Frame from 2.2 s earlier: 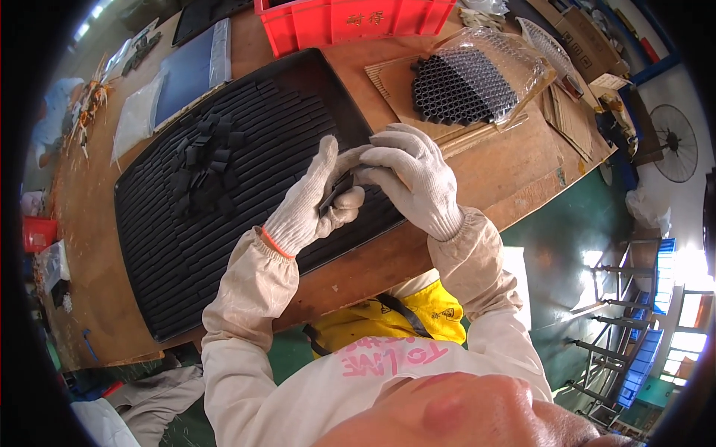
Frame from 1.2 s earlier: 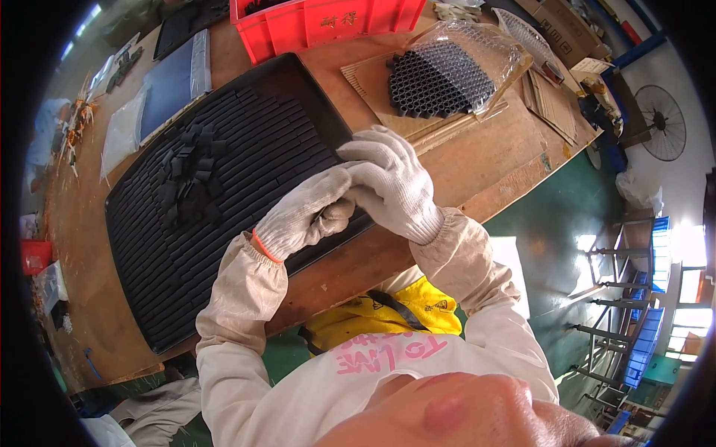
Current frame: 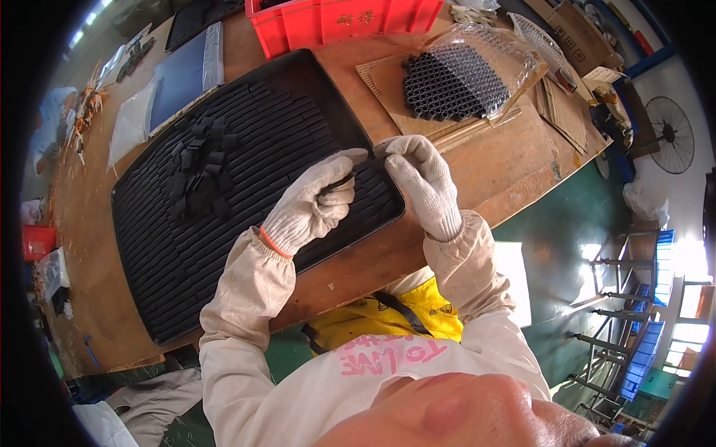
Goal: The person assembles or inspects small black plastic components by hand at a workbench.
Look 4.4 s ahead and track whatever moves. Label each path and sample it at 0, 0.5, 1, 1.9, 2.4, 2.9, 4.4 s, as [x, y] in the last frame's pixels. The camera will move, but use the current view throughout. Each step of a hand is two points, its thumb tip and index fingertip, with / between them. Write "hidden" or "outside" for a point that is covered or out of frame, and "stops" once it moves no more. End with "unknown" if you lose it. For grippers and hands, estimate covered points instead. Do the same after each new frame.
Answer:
bunch of flat black sleeves: [337, 184] [340, 201] hidden hidden hidden hidden hidden
small dark ring core: hidden hidden hidden [464, 120] [385, 168] hidden hidden
left hand: [339, 161]/[358, 165] [347, 166]/[363, 180] [365, 183]/[376, 181] [362, 174]/[370, 169] [370, 185]/[370, 176] [369, 181]/[370, 174] [363, 172]/[373, 174]
right hand: [390, 160]/[387, 151] [388, 168]/[384, 160] [381, 183]/[380, 175] [467, 122]/[473, 119] [397, 172]/[400, 160] [381, 183]/[377, 165] [382, 178]/[381, 161]

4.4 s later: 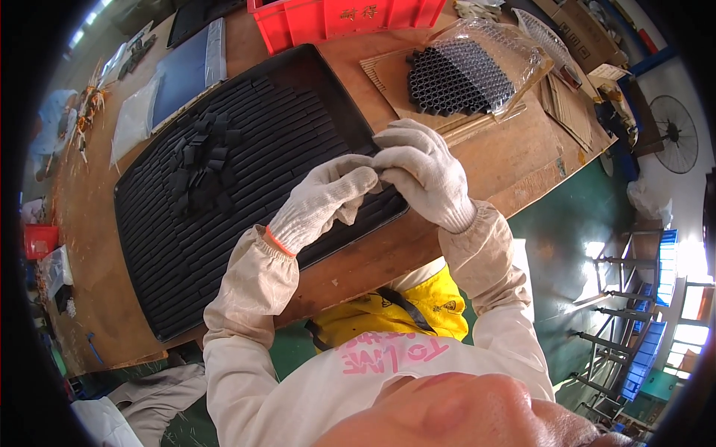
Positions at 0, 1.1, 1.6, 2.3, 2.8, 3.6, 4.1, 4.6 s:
small black sleeve: hidden hidden [382, 171] [375, 165] [369, 160] [378, 168] [376, 170] hidden
left hand: [367, 167]/[377, 169] [358, 164]/[375, 159] [370, 178]/[377, 172] [363, 167]/[372, 158] [363, 169]/[371, 161] [366, 174]/[371, 166] [368, 172]/[372, 168] [331, 157]/[335, 127]
right hand: [386, 173]/[385, 156] [387, 177]/[376, 165] [395, 167]/[395, 151] [383, 188]/[375, 167] [409, 156]/[417, 139] [398, 161]/[403, 148] [386, 178]/[385, 158] [376, 139]/[371, 128]

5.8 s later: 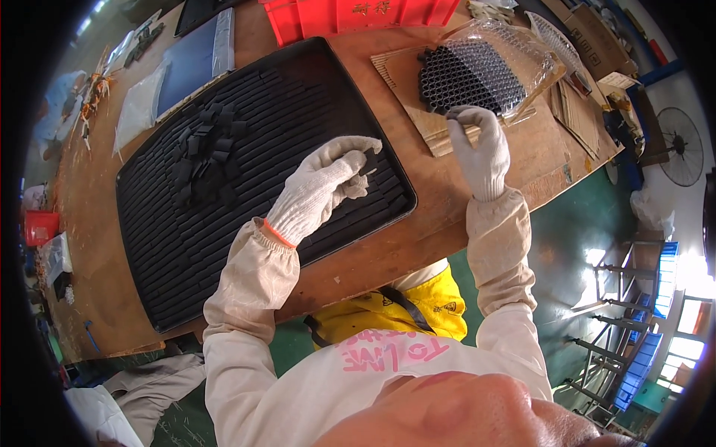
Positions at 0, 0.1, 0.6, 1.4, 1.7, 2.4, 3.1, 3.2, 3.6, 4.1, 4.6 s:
small dark ring core: [452, 114] [422, 141] [393, 164] hidden hidden hidden hidden hidden hidden hidden hidden
small dark ring core: hidden hidden hidden hidden hidden [431, 106] [400, 128] [402, 126] [407, 123] [402, 137] [405, 134]
left hand: [358, 153]/[370, 149] [359, 158]/[371, 153] [382, 178]/[384, 165] [367, 158]/[364, 145] [360, 132]/[352, 121] [364, 128]/[366, 95] [369, 133]/[372, 121] [376, 133]/[378, 122] [379, 142]/[382, 130] [378, 142]/[377, 121] [370, 145]/[380, 125]
right hand: [449, 126]/[459, 119] [422, 143]/[423, 130] [402, 164]/[400, 150] [411, 160]/[412, 144] [430, 159]/[434, 146] [441, 105]/[444, 94] [394, 137]/[394, 117] [396, 135]/[398, 123] [403, 133]/[410, 116] [404, 128]/[396, 126] [396, 139]/[389, 138]

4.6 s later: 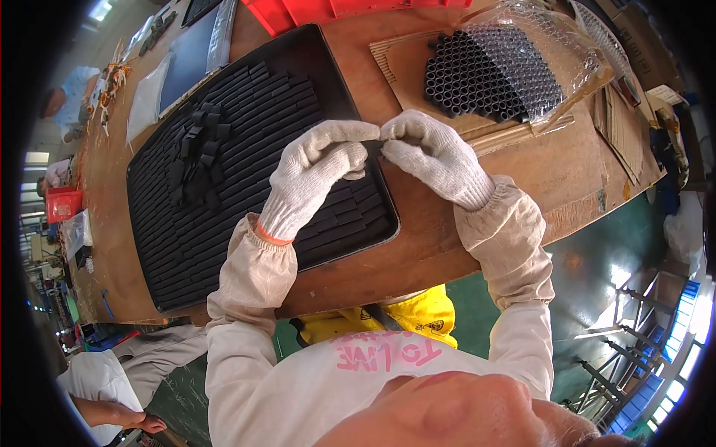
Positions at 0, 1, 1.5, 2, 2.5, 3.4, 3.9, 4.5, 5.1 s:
small dark ring core: [390, 145] [395, 138] [393, 142] [393, 142] [379, 157] [388, 142] [384, 144] hidden hidden
left hand: [352, 155]/[365, 132] [360, 155]/[370, 141] [361, 161]/[368, 152] [363, 161]/[370, 154] [358, 149]/[365, 149] [359, 153]/[365, 146] [356, 150]/[365, 144] [357, 148]/[363, 139] [381, 169]/[377, 132]
right hand: [384, 148]/[379, 144] [410, 131]/[404, 123] [407, 136]/[404, 135] [400, 136]/[406, 131] [394, 157]/[393, 150] [393, 132]/[396, 134] [395, 135]/[397, 135] [391, 156]/[384, 144] [389, 152]/[387, 145]

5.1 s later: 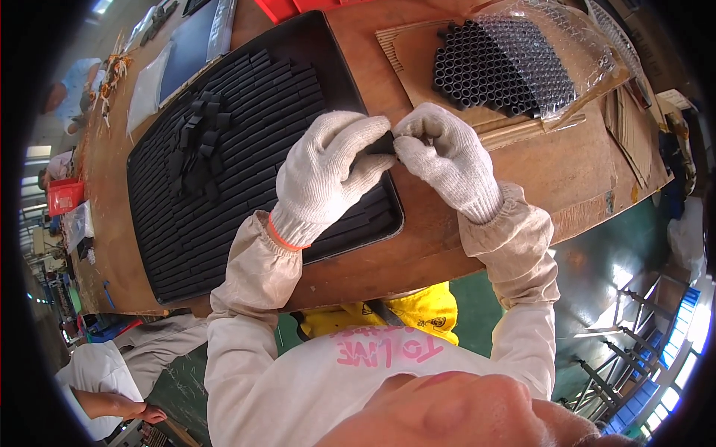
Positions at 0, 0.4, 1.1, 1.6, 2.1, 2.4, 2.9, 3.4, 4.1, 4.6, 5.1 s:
bunch of flat black sleeves: hidden hidden hidden hidden hidden hidden hidden hidden [351, 127] [366, 151] [360, 166]
left hand: [386, 164]/[383, 124] [375, 155]/[376, 131] [370, 148]/[379, 134] [344, 119]/[342, 105] [249, 87]/[245, 77] [199, 113]/[188, 104] [242, 108]/[218, 81] [188, 104]/[185, 73] [344, 96]/[380, 94] [368, 115]/[390, 132] [375, 120]/[397, 123]
right hand: [395, 146]/[393, 139] [421, 125]/[423, 110] [385, 159]/[385, 128] [475, 70]/[481, 55] [450, 96]/[454, 88] [449, 89]/[455, 84] [440, 91]/[447, 87] [433, 94]/[439, 89] [405, 121]/[401, 101] [405, 129]/[399, 109] [408, 126]/[406, 112]

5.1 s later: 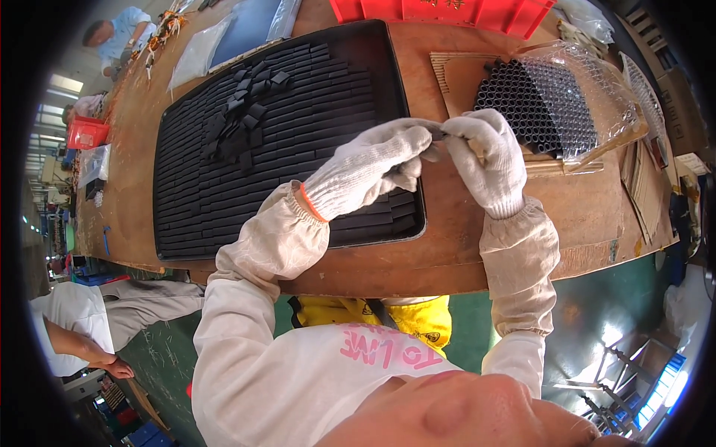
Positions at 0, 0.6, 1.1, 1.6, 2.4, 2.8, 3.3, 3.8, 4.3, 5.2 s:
small dark ring core: [441, 134] [461, 128] [441, 140] hidden hidden hidden hidden hidden hidden hidden
small black sleeve: hidden hidden hidden hidden hidden hidden hidden [434, 133] [431, 137] [412, 107]
left hand: [420, 129]/[437, 137] [426, 147]/[430, 140] [424, 146]/[429, 140] [386, 114]/[385, 99] [417, 137]/[429, 121] [407, 116]/[427, 116] [402, 111]/[429, 125] [428, 141]/[429, 130] [427, 149]/[424, 137] [409, 119]/[411, 106]
right hand: [446, 143]/[448, 128] [453, 140]/[462, 121] [445, 144]/[447, 129] [494, 113]/[493, 98] [483, 122]/[484, 108] [453, 134]/[454, 122] [420, 159]/[415, 140] [450, 137]/[449, 126] [458, 133]/[469, 109] [444, 138]/[451, 113]

